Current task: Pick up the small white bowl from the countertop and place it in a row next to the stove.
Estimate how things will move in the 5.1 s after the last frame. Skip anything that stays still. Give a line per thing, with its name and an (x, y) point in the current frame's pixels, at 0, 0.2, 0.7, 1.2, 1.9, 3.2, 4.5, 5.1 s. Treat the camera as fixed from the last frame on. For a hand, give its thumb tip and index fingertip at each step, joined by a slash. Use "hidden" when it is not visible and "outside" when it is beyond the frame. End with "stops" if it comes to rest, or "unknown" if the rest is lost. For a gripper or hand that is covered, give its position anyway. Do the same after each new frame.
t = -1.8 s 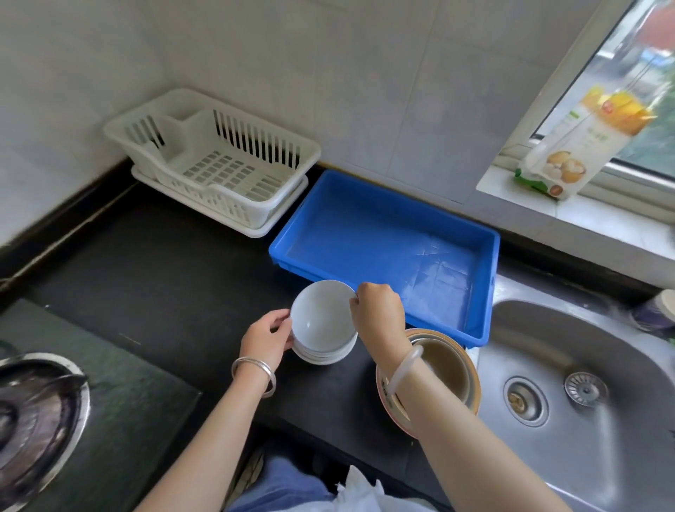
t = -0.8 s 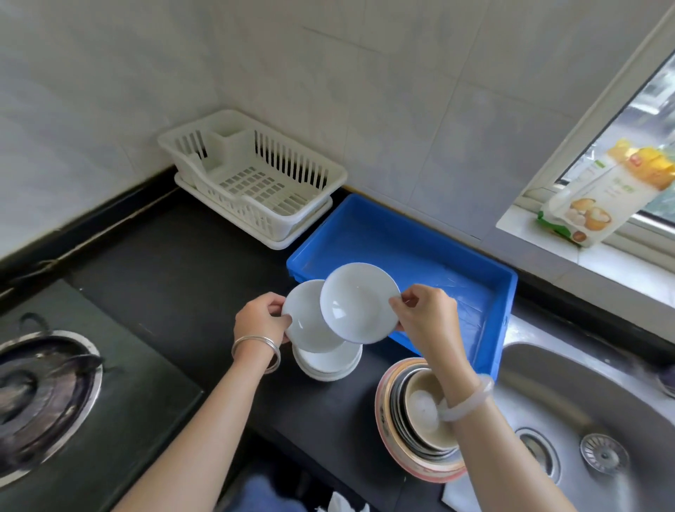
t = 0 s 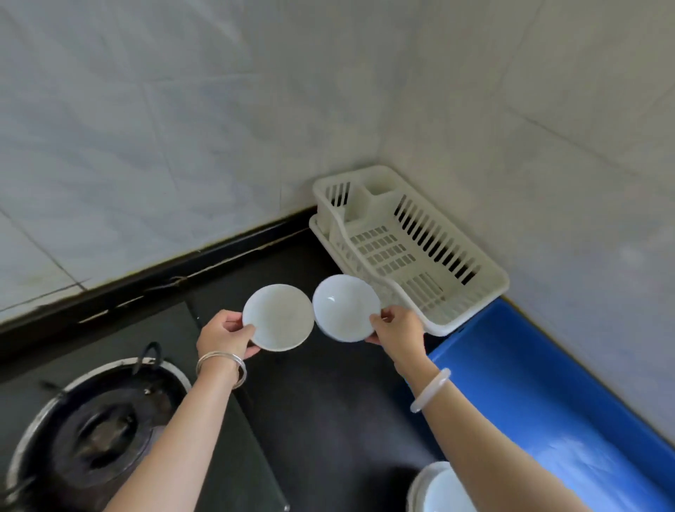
small white bowl: (346, 308) (320, 287) (306, 268) (303, 267) (291, 243) stops
small white bowl: (277, 317) (257, 296) (248, 280) (248, 279) (242, 262) stops
small white bowl: (448, 493) (448, 493) (448, 493) (448, 493) (448, 493) (448, 493) outside (418, 400)
small white bowl: hidden hidden hidden hidden hidden hidden outside (346, 396)
left hand: (253, 329)/(249, 318) (235, 310)/(227, 299) (230, 295)/(223, 287) (240, 297)/(232, 290) (240, 278)/(229, 274) (411, 455)/(413, 440) (429, 483)/(432, 474) (313, 390)/(318, 374)
right hand: (374, 316)/(372, 319) (344, 296)/(343, 294) (325, 278)/(326, 279) (318, 280)/(324, 273) (304, 257)/(309, 253) (475, 464)/(470, 448) outside (456, 408)/(456, 402)

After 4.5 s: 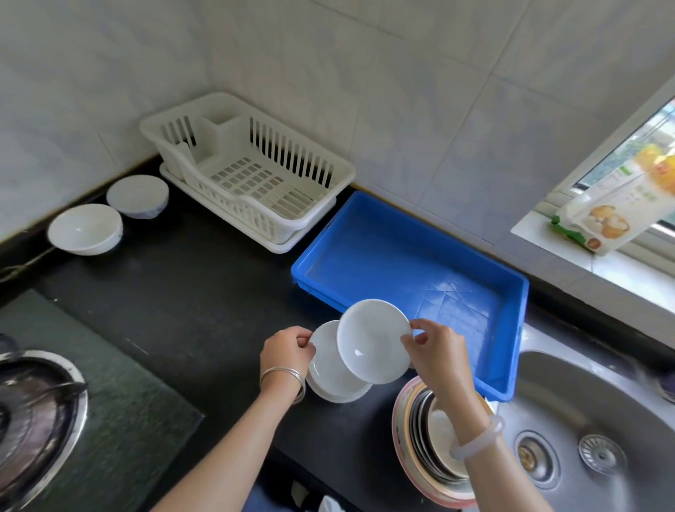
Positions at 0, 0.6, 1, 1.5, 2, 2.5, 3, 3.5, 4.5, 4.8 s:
small white bowl: (374, 341) (275, 279) (198, 237) (180, 225) (178, 226) stops
small white bowl: (334, 360) (218, 302) (141, 279) (124, 263) stops
left hand: (309, 341)/(313, 334) (185, 308)/(185, 293) (108, 296)/(106, 285) (96, 281)/(93, 273) (104, 283)/(97, 277) (121, 284)/(116, 281) (122, 282)/(116, 279) (139, 291)/(131, 291) (311, 366)/(307, 344) (311, 367)/(310, 351)
right hand: (408, 333)/(401, 326) (309, 274)/(305, 267) (228, 239)/(228, 232) (208, 229)/(210, 223) (205, 230)/(207, 223) (200, 235)/(207, 229) (196, 229)/(204, 224) (212, 225)/(214, 224) (369, 361)/(377, 364) (377, 351)/(378, 349)

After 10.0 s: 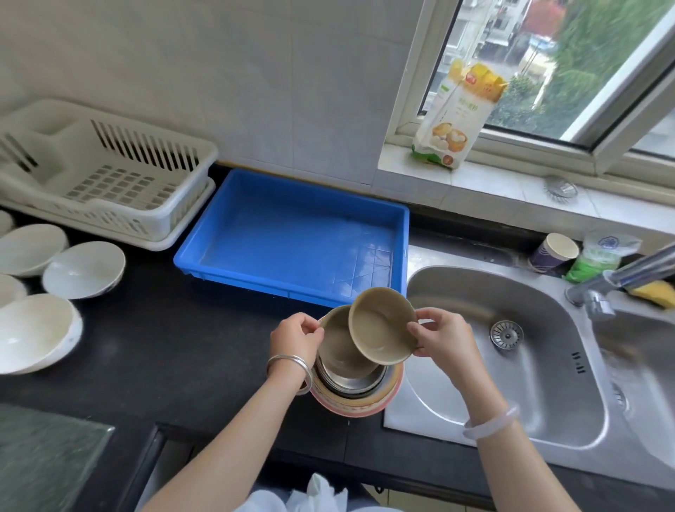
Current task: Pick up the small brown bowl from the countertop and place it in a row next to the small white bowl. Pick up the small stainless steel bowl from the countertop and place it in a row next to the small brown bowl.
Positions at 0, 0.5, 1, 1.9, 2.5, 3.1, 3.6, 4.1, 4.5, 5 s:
small brown bowl: (383, 325) (287, 290) (155, 294) (138, 296) stops
small brown bowl: (343, 343) (238, 322) (125, 356) (112, 358) (99, 358) stops
small stainless steel bowl: (353, 378) (353, 378) (353, 378) (353, 378) (353, 378) (353, 378) (353, 354) (382, 342) (386, 335) (314, 303)
small stainless steel bowl: hidden hidden hidden hidden hidden hidden hidden (348, 363) (346, 349) (265, 339)
left hand: (320, 327)/(323, 328) (202, 325)/(202, 322) (84, 375)/(84, 373) (70, 379)/(65, 375) (71, 364)/(72, 353) (301, 332)/(303, 325) (317, 342)/(317, 331) (333, 338)/(333, 334) (326, 338)/(326, 332) (230, 347)/(226, 340)
right hand: (410, 324)/(406, 319) (319, 285)/(314, 282) (191, 284)/(185, 282) (168, 291)/(172, 285) (198, 280)/(194, 283) (379, 342)/(377, 338) (387, 344)/(390, 345) (414, 342)/(418, 342) (418, 337)/(414, 331) (348, 298)/(346, 293)

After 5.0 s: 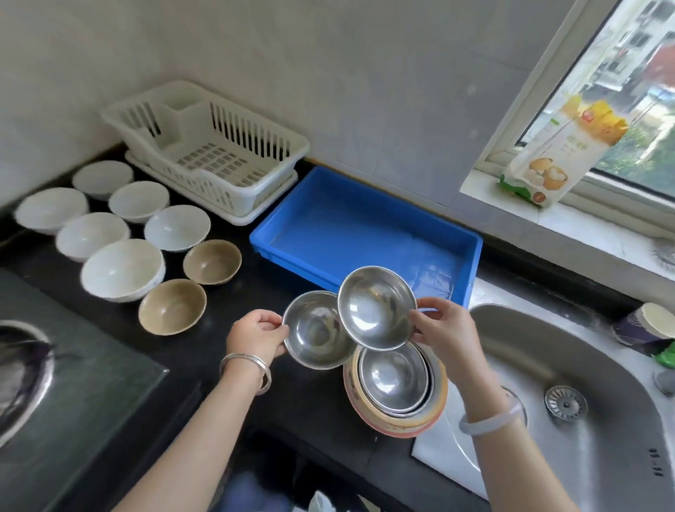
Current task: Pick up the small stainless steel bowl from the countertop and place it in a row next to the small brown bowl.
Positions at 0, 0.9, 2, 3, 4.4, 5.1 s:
small stainless steel bowl: (377, 307) (258, 289) stops
small stainless steel bowl: (319, 329) (226, 345) (218, 344) stops
small stainless steel bowl: (393, 377) (393, 377) (393, 377) (393, 377) (434, 374) (451, 347)
stainless steel bowl: hidden hidden hidden hidden (392, 376) (397, 355)
left hand: (286, 327)/(284, 319) (190, 357)/(185, 351) (222, 331)/(226, 320) (366, 357)/(366, 341) (371, 356)/(369, 338) (376, 323)/(377, 324)
right hand: (409, 312)/(408, 307) (286, 287)/(287, 284) (338, 291)/(334, 290) (442, 379)/(447, 368) (474, 380)/(466, 390) (484, 356)/(481, 353)

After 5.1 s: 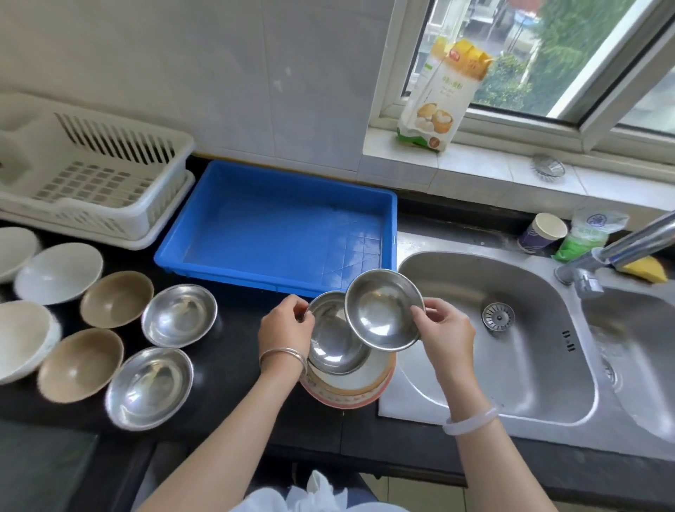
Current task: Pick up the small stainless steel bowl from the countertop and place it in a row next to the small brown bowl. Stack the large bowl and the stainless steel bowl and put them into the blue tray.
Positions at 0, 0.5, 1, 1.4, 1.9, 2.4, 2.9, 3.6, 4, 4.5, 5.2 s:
small stainless steel bowl: (384, 309) (287, 289) (256, 320) (254, 321) (252, 320) stops
stainless steel bowl: (336, 334) (262, 357) (248, 398) (246, 395) (237, 395) (235, 395) (222, 391) stops
large white bowl with orange rim: (349, 357) (349, 357) (349, 357) (349, 357) (349, 357) (349, 357) (349, 357) (337, 356) (337, 357) (424, 375) (444, 404)
left hand: (309, 309)/(310, 311) (225, 364)/(218, 359) (209, 411)/(205, 406) (203, 412)/(203, 410) (194, 409)/(199, 410) (181, 414)/(181, 407) (279, 348)/(273, 336) (293, 339)/(303, 331) (295, 335)/(307, 328) (382, 338)/(387, 334) (406, 371)/(409, 367)
right hand: (413, 308)/(409, 306) (314, 282)/(307, 280) (281, 302)/(282, 309) (285, 305)/(281, 311) (284, 306)/(279, 310) (274, 304)/(275, 310) (377, 315)/(377, 306) (385, 359)/(377, 360) (388, 365)/(374, 378) (480, 392)/(473, 392) (491, 423)/(485, 421)

